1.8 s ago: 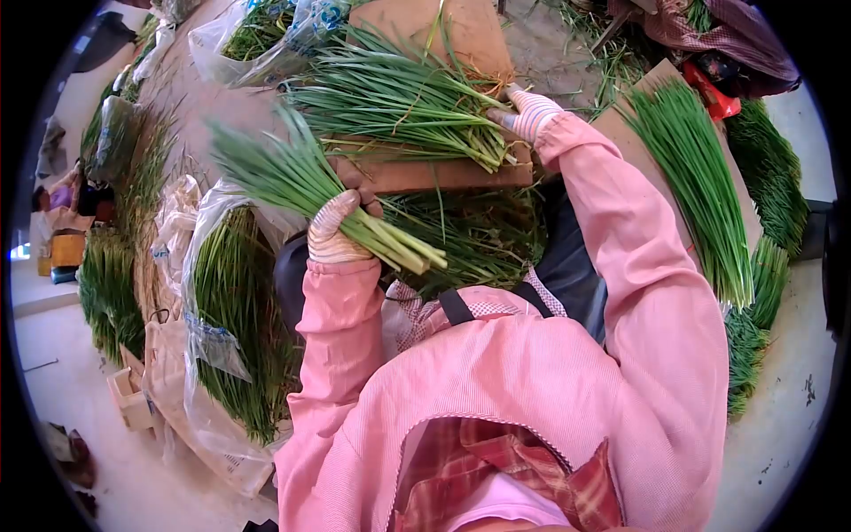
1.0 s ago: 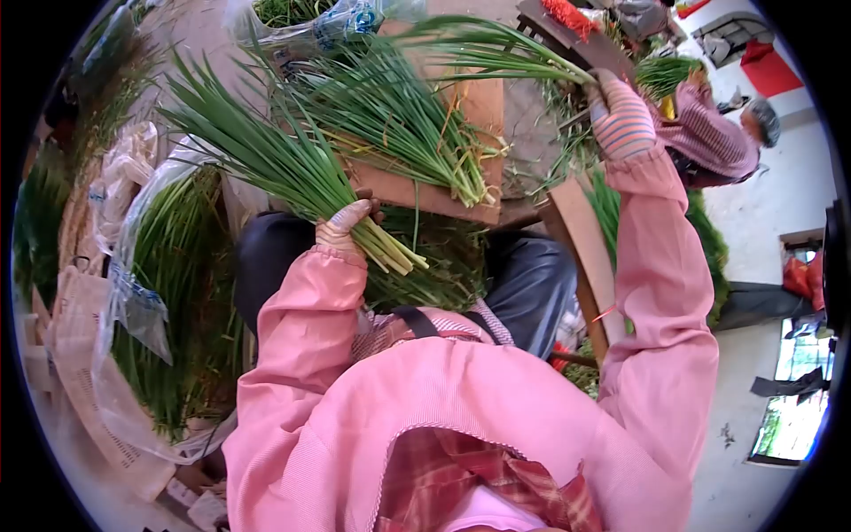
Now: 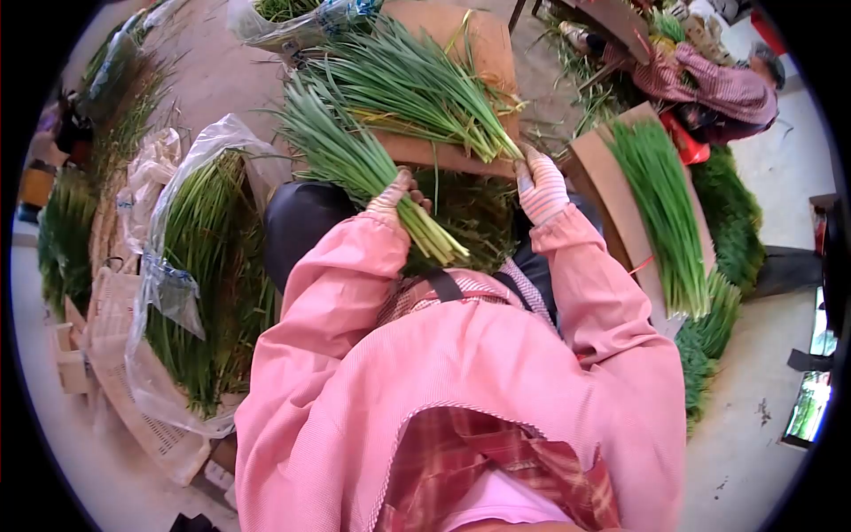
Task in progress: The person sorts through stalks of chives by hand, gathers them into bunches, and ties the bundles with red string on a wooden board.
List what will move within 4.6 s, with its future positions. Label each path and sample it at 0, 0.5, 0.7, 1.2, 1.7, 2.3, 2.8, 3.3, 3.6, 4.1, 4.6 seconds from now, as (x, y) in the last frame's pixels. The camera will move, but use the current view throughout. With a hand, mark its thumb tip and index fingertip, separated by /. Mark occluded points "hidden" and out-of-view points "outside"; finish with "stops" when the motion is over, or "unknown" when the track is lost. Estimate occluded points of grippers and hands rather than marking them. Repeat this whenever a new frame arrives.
handful of green chives: (362, 170) (389, 155) (401, 132) (368, 141) (282, 99) (359, 128) (335, 122) (254, 108) (312, 81) (393, 162) (394, 166)
left hand: (403, 171)/(405, 173) (415, 161)/(420, 154) (441, 154)/(443, 147) (409, 131)/(435, 131) (320, 87)/(323, 82) (409, 133)/(400, 124) (378, 118)/(388, 120) (312, 86)/(306, 80) (374, 72)/(363, 59) (424, 153)/(423, 159) (429, 166)/(434, 164)
right hand: (515, 164)/(516, 145) (499, 275)/(487, 236) (496, 214)/(488, 187) (493, 161)/(480, 161) (510, 254)/(507, 230) (439, 183)/(441, 173) (435, 171)/(431, 164) (475, 229)/(473, 217) (482, 196)/(492, 150) (474, 192)/(465, 199) (474, 199)/(466, 198)

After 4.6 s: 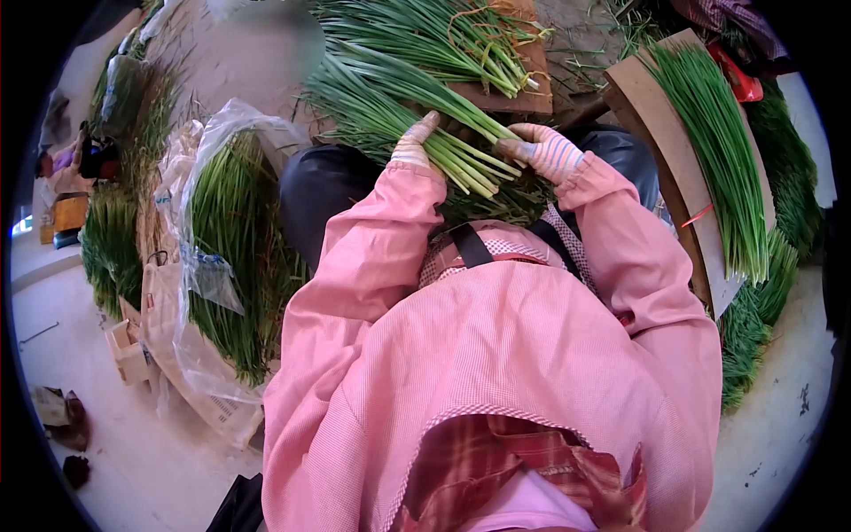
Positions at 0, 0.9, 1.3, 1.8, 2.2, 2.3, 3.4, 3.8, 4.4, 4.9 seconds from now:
handful of green chives: (399, 117) (369, 70) (739, 69) (712, 58) (679, 46) (686, 70) (729, 178) hidden hidden hidden
large bundle of trimmed chives: (715, 153) (715, 153) (715, 153) (715, 153) (715, 153) (715, 153) (715, 153) (747, 193) stops
left hand: (438, 111)/(445, 108) (449, 128)/(440, 106) (716, 120)/(706, 46) (719, 76)/(715, 51) (709, 103)/(711, 106) (712, 125)/(715, 123) (776, 112)/(770, 92) (757, 225)/(754, 205) (698, 1)/outside (740, 239)/(771, 228)
right hand: (495, 142)/(488, 141) (455, 186)/(440, 105) unknown

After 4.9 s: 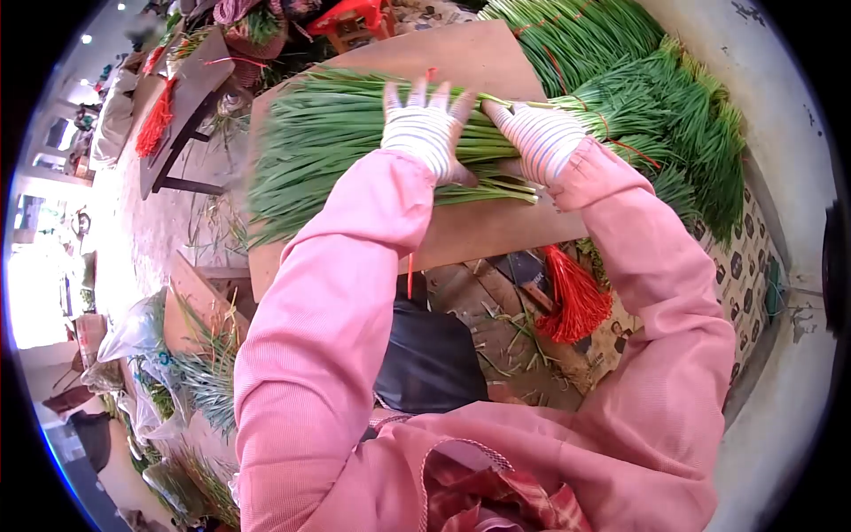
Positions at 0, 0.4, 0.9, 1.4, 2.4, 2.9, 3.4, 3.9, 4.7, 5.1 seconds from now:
large bundle of trimmed chives: (399, 146) (449, 135) (425, 140) (380, 150) (304, 160) (327, 175) (350, 166) (335, 168) (335, 196) (373, 232)
piece of red string: (411, 270) (411, 270) (411, 270) (411, 270) (411, 270) (411, 270) (411, 270) (411, 270) (398, 151) (411, 257)
left hand: (466, 176)/(467, 88) (453, 182)/(450, 89) (453, 185)/(448, 98) (459, 185)/(445, 104) (431, 148)/(431, 78) (417, 182)/(415, 118) (414, 189)/(414, 118) (414, 191)/(404, 130) (423, 200)/(419, 145) (419, 211)/(415, 159)
right hand: (513, 159)/(493, 104) (606, 109)/(565, 83) (551, 112)/(528, 93) (492, 78)/(502, 58) (456, 177)/(439, 106) (454, 185)/(426, 114) (466, 183)/(432, 119) (392, 76)/(428, 78) (392, 161)/(387, 146) (423, 251)/(394, 240)

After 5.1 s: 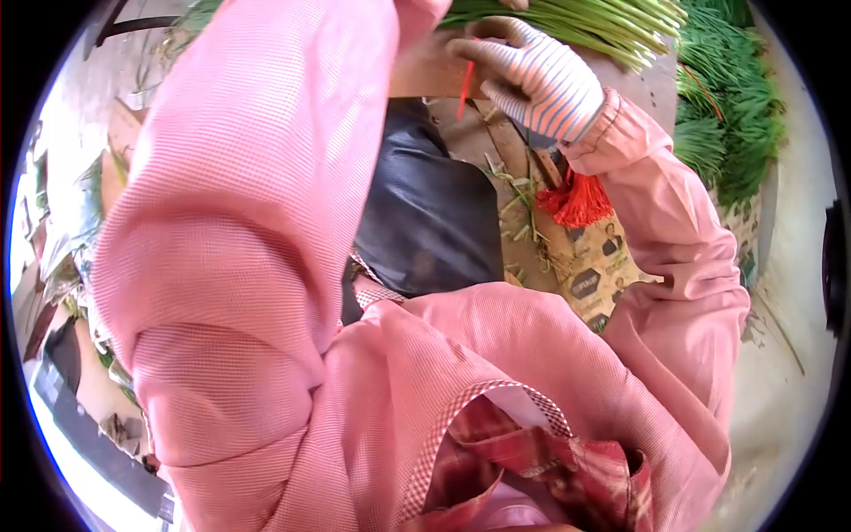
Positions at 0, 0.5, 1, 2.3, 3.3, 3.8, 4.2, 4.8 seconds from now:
large bundle of trimmed chives: (492, 13) outside outside outside outside outside outside outside
piece of red string: (467, 80) outside outside outside outside outside outside (547, 2)
left hand: (517, 22)/outside (527, 13)/outside (515, 6)/outside (514, 7)/outside (518, 2)/outside (511, 7)/outside (524, 20)/outside (511, 37)/outside
right hand: (496, 76)/(462, 48) (522, 80)/(519, 59) outside outside outside outside outside (642, 50)/(620, 53)

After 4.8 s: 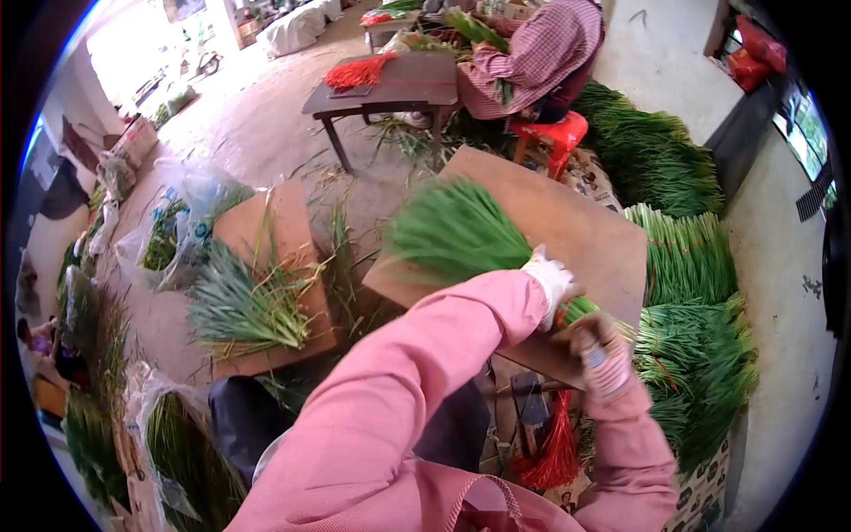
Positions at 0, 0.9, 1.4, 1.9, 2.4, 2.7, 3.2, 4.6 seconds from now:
large bundle of trimmed chives: (499, 255) (519, 282) (594, 216) (626, 178) (480, 271) (503, 278) (497, 275) (348, 257)
piece of red string: (564, 314) (550, 344) hidden hidden hidden (557, 290) (568, 305) (333, 170)
left hand: (543, 328)/(579, 291) (547, 376)/(537, 373) (581, 362)/(563, 271) (594, 285)/(579, 229) (545, 370)/(552, 348) (544, 322)/(559, 274) (549, 310)/(571, 275) (344, 154)/(366, 114)
right hand: (579, 329)/(575, 332) (553, 340)/(554, 310) (559, 368)/(579, 303) (578, 279)/(584, 241) (547, 307)/(557, 260) (590, 301)/(584, 287) (573, 319)/(572, 319) (402, 367)/(460, 268)

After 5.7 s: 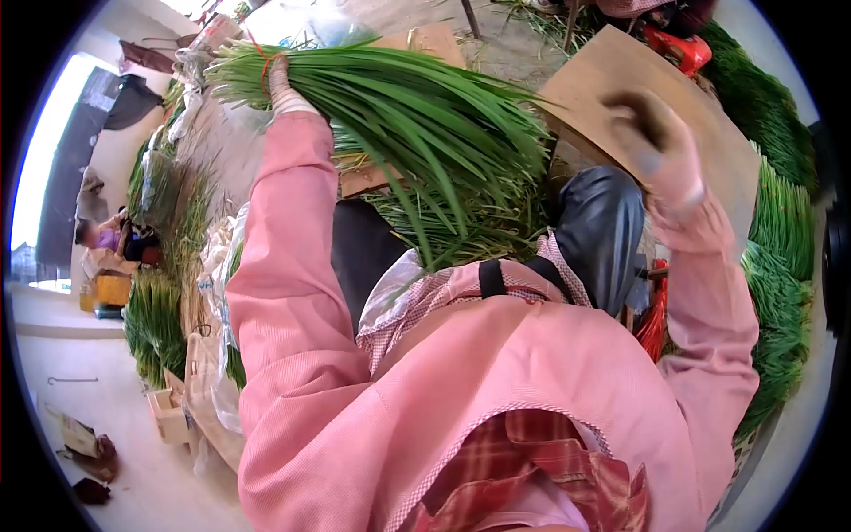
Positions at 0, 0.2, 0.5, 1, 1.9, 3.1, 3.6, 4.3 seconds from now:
large bundle of trimmed chives: (379, 100) (386, 97) (354, 53) (697, 53) (682, 358) (705, 397) stops
piece of red string: (267, 66) (265, 62) (210, 97) hidden (649, 389) (694, 392) stops
left hand: (281, 54)/(298, 52) (271, 52)/(292, 47) (224, 87)/(260, 62) outside (696, 390)/(713, 406) (684, 235)/(717, 238) (690, 232)/(712, 232) (699, 232)/(717, 235)
right hand: (612, 126)/(606, 96) (508, 114)/(503, 90) (629, 132)/(623, 130) (606, 281)/(595, 269) (701, 438)/(694, 396) (663, 353)/(674, 354) (652, 318)/(665, 321) (644, 280)/(651, 274)

